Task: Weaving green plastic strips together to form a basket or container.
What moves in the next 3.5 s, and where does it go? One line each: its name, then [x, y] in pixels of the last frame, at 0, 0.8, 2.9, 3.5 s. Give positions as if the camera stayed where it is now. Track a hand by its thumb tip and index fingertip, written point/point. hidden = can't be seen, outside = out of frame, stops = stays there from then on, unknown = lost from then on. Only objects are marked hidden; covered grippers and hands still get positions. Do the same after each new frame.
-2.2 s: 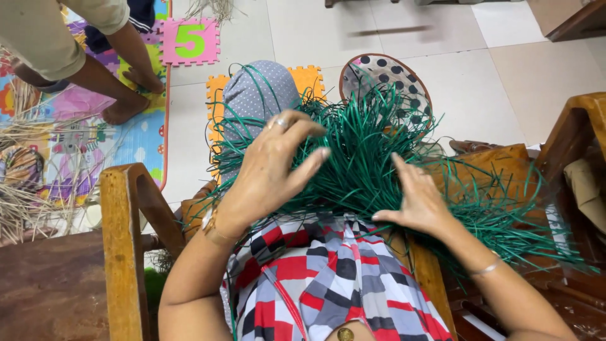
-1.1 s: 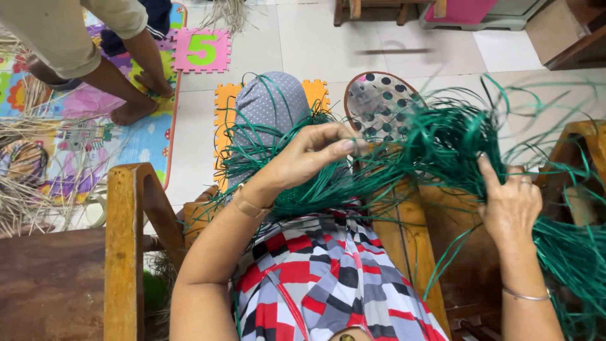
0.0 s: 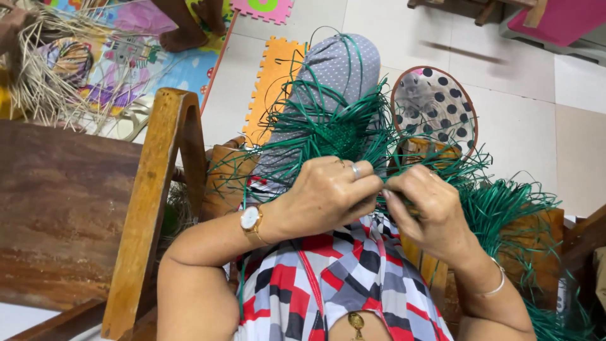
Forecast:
single green plastic strip: [383, 189] [248, 118] [462, 118] [338, 175]
left hand: [378, 188]/[369, 191] [176, 108]/[178, 105] [257, 158]/[261, 161] [328, 173]/[318, 183]
right hand: [384, 189]/[382, 186] [481, 164]/[482, 170] unknown

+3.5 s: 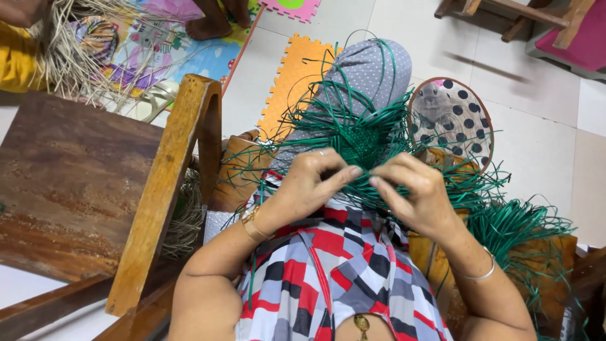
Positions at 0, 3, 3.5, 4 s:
partly woven green basket: [360, 147] [360, 147] [360, 147] [346, 157]
single green plastic strip: [365, 174] [336, 156] [263, 122] [341, 134]
left hand: [357, 172]/[345, 180] [249, 132]/[254, 116] [140, 83]/[148, 103] [335, 136]/[333, 130]
right hand: [372, 183]/[369, 176] [431, 185]/[432, 178] [378, 135]/[377, 137] [350, 132]/[352, 135]

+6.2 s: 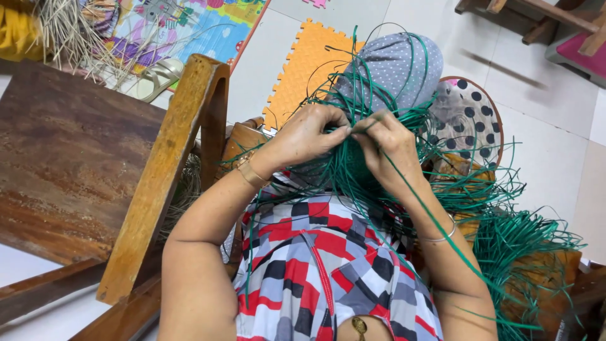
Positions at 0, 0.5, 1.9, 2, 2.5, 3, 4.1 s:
partly woven green basket: [358, 156] [358, 159] [354, 158] [355, 159] [357, 160] [361, 145] [363, 137]
single green plastic strip: [402, 178] [392, 130] [353, 134] [355, 132] [373, 144] [369, 166] hidden
left hand: [345, 134]/[342, 135] [346, 133]/[342, 134] [345, 132]/[347, 131] [347, 134]/[348, 133] [352, 139]/[341, 138] [350, 128]/[345, 131] [341, 140]/[328, 147]
right hand: [356, 133]/[353, 130] [355, 133]/[355, 129] [358, 141]/[353, 143] [361, 135]/[356, 137] [362, 142]/[371, 136] [334, 172]/[351, 140] unknown

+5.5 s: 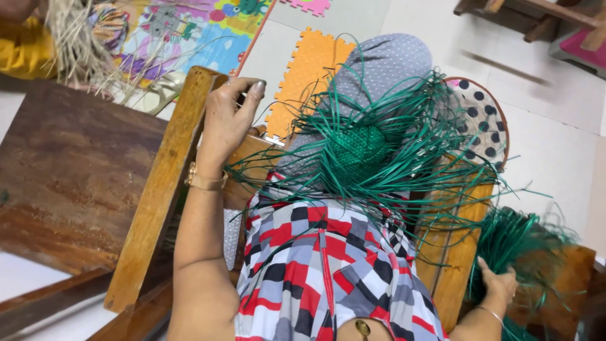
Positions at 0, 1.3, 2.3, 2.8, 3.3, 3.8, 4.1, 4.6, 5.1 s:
bundle of green plastic strips: [500, 263] [511, 211] [506, 207] [516, 213] [573, 235] [526, 271] stops
single green plastic strip: hidden hidden hidden [409, 167] [364, 117] [352, 133] [404, 184] [403, 184] [367, 147]
left hand: [261, 88]/[260, 89] [412, 159]/[421, 152] [417, 177]/[414, 167] [404, 168]/[400, 170] [325, 109]/[348, 103] [338, 139]/[341, 134] [397, 184]/[401, 179] [397, 179]/[400, 176] [277, 85]/[277, 80]
right hand: [479, 260]/[510, 271] [502, 200]/[527, 194] [499, 206]/[508, 206] [532, 208]/[536, 211] [550, 240]/[568, 246] [528, 230]/[548, 206] [414, 198]/[410, 181] [405, 187]/[399, 186] [459, 210]/[456, 211]

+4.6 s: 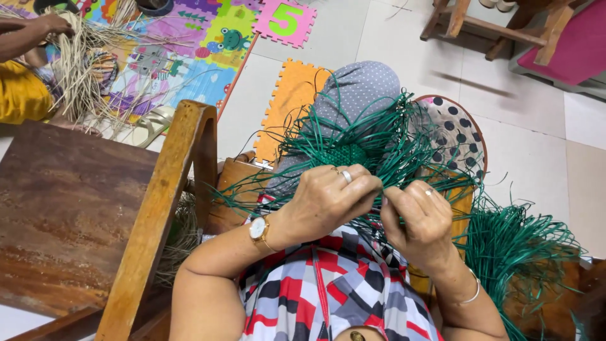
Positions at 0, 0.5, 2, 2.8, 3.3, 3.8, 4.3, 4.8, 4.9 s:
single green plastic strip: [382, 189] [346, 157] [316, 175] [284, 126] [357, 169] [367, 153] [307, 148] [341, 79] [338, 173]
left hand: [375, 184]/[377, 182] [260, 107]/[259, 102] [271, 191]/[273, 195] [157, 136]/[163, 139] [347, 171]/[351, 180] [336, 169]/[343, 179] [227, 160]/[230, 169] [310, 170]/[308, 171] [338, 188]/[339, 187]
right hand: [385, 192]/[380, 191] [438, 210]/[435, 212] [455, 133]/[452, 131] [517, 125]/[512, 125] [370, 167]/[358, 164] [414, 120]/[406, 119] [483, 132]/[479, 128] [406, 171]/[406, 148] [368, 204]/[361, 173]

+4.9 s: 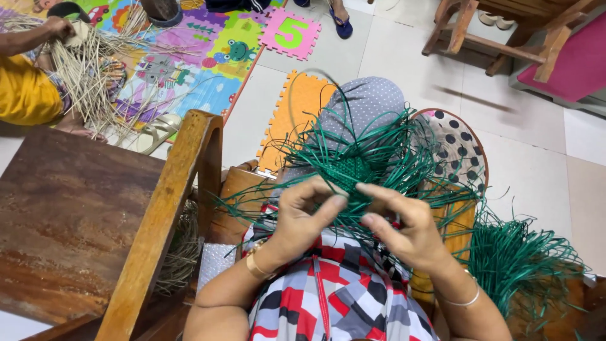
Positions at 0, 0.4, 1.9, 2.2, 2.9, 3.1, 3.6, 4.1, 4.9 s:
partly woven green basket: [347, 178] [347, 178] [347, 178] [347, 178] [347, 178] [347, 178] [334, 188] stops
single green plastic strip: [339, 188] [366, 218] [306, 157] [357, 193] [248, 144] [283, 161] [320, 176] stops
left hand: [340, 203]/[340, 201] [360, 226]/[368, 222] [270, 135]/[281, 137] [266, 133]/[277, 135] [103, 153]/[101, 134] [193, 145]/[187, 126] [312, 175]/[312, 173] [315, 176]/[316, 173] [316, 178]/[321, 177]
right hand: [368, 219]/[362, 189] [364, 244]/[366, 239] unknown

